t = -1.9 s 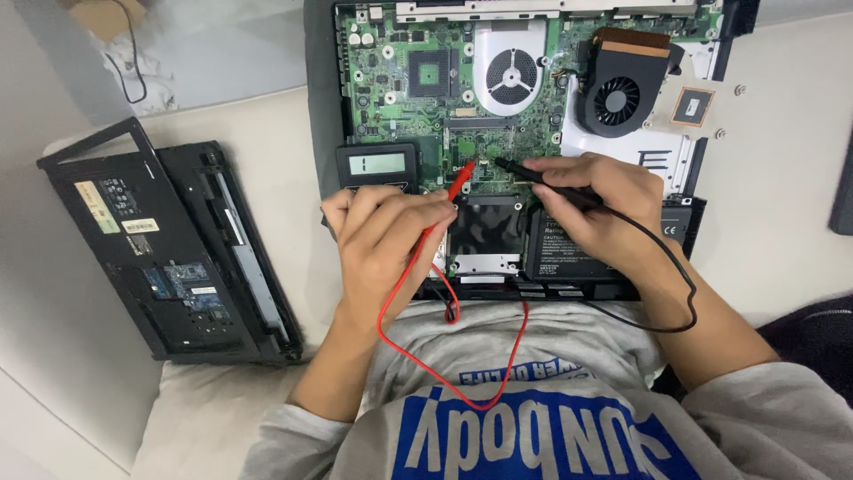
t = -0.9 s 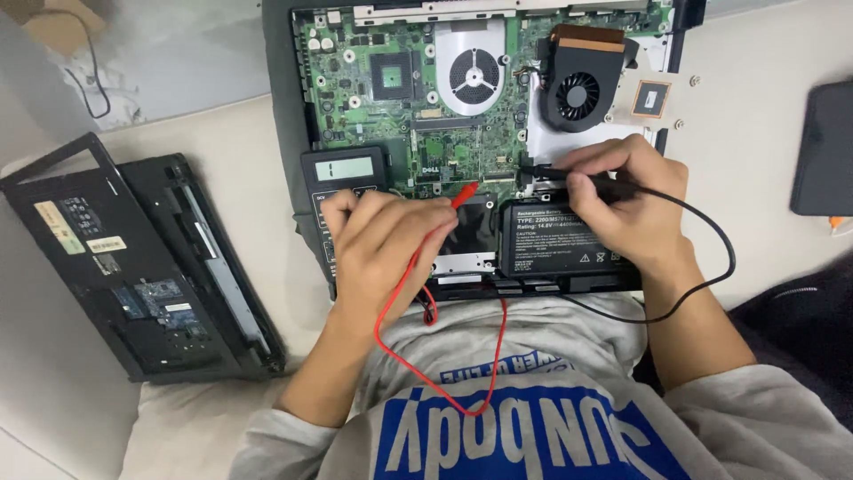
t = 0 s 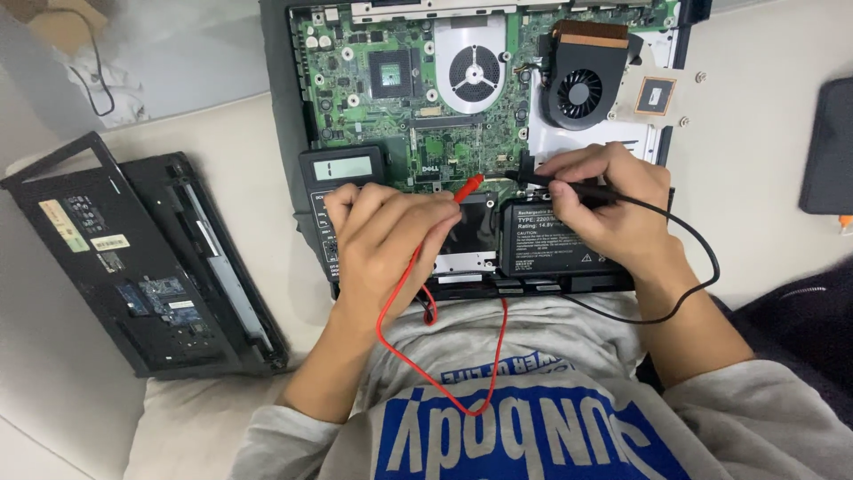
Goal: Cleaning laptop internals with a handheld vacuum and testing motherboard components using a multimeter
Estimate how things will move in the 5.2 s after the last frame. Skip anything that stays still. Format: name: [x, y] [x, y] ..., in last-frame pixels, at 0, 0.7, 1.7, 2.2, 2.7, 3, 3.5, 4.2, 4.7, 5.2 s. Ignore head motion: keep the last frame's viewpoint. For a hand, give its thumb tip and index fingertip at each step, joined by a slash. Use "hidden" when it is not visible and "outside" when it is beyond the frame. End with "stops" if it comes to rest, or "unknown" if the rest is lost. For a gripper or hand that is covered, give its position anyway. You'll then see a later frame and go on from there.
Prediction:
left hand: [451, 211]/[460, 209] [451, 211]/[455, 209] [451, 207]/[456, 208] [449, 201]/[457, 198] [460, 211]/[469, 205] [461, 214]/[469, 212] stops
right hand: [546, 175]/[561, 182] [544, 174]/[562, 180] [546, 176]/[563, 181] [536, 168]/[551, 164] [532, 183]/[550, 181] [536, 180]/[552, 179] [533, 185]/[539, 183] stops

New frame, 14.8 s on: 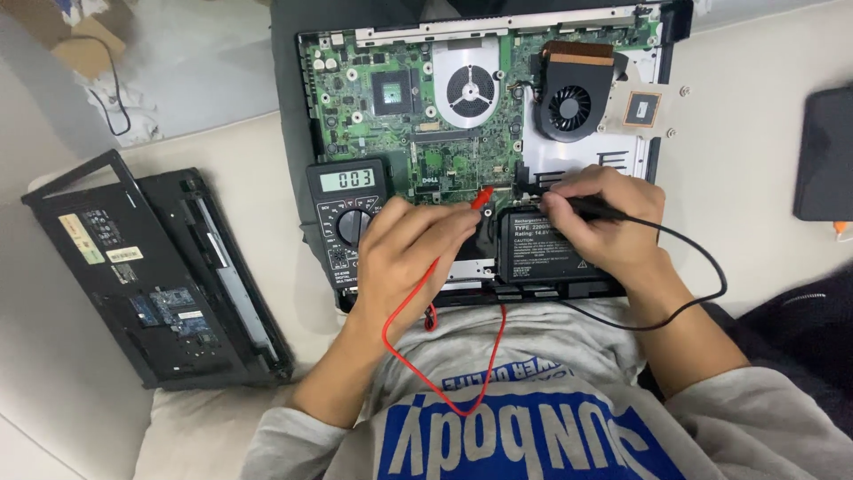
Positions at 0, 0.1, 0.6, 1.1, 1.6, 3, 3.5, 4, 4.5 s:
red multimeter probe: [478, 201] [481, 202] [481, 202] [481, 202] [482, 204] [481, 203] [481, 204] [485, 229] [483, 258]
left hand: [467, 222]/[479, 219] [470, 222]/[480, 219] [470, 220]/[480, 216] [470, 222]/[481, 217] [472, 221]/[481, 217] [473, 223]/[480, 220] [473, 222]/[481, 217] [479, 244]/[487, 239] [479, 260]/[484, 259]

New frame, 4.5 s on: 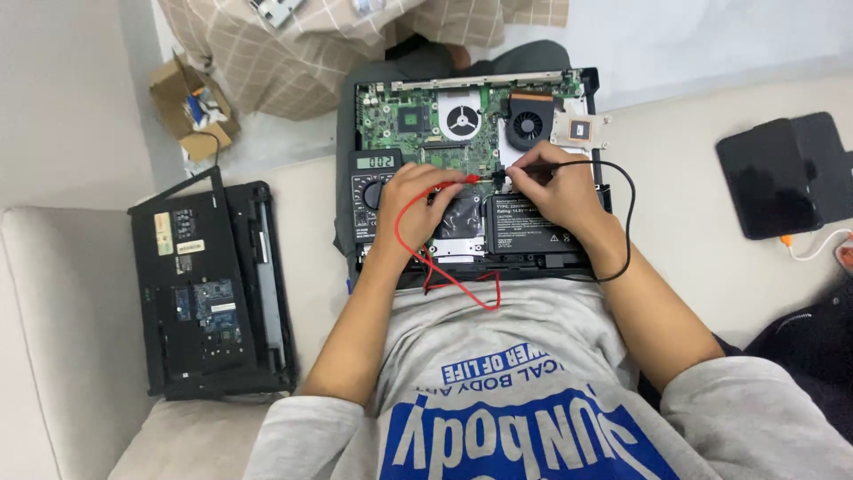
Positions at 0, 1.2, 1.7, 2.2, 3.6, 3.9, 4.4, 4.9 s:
right hand: [511, 171]/[517, 167] [517, 169]/[519, 166] [518, 167]/[523, 165] [516, 168]/[521, 166] [519, 163]/[528, 165] [522, 163]/[527, 164] [521, 164]/[527, 166] [528, 160]/[532, 165]

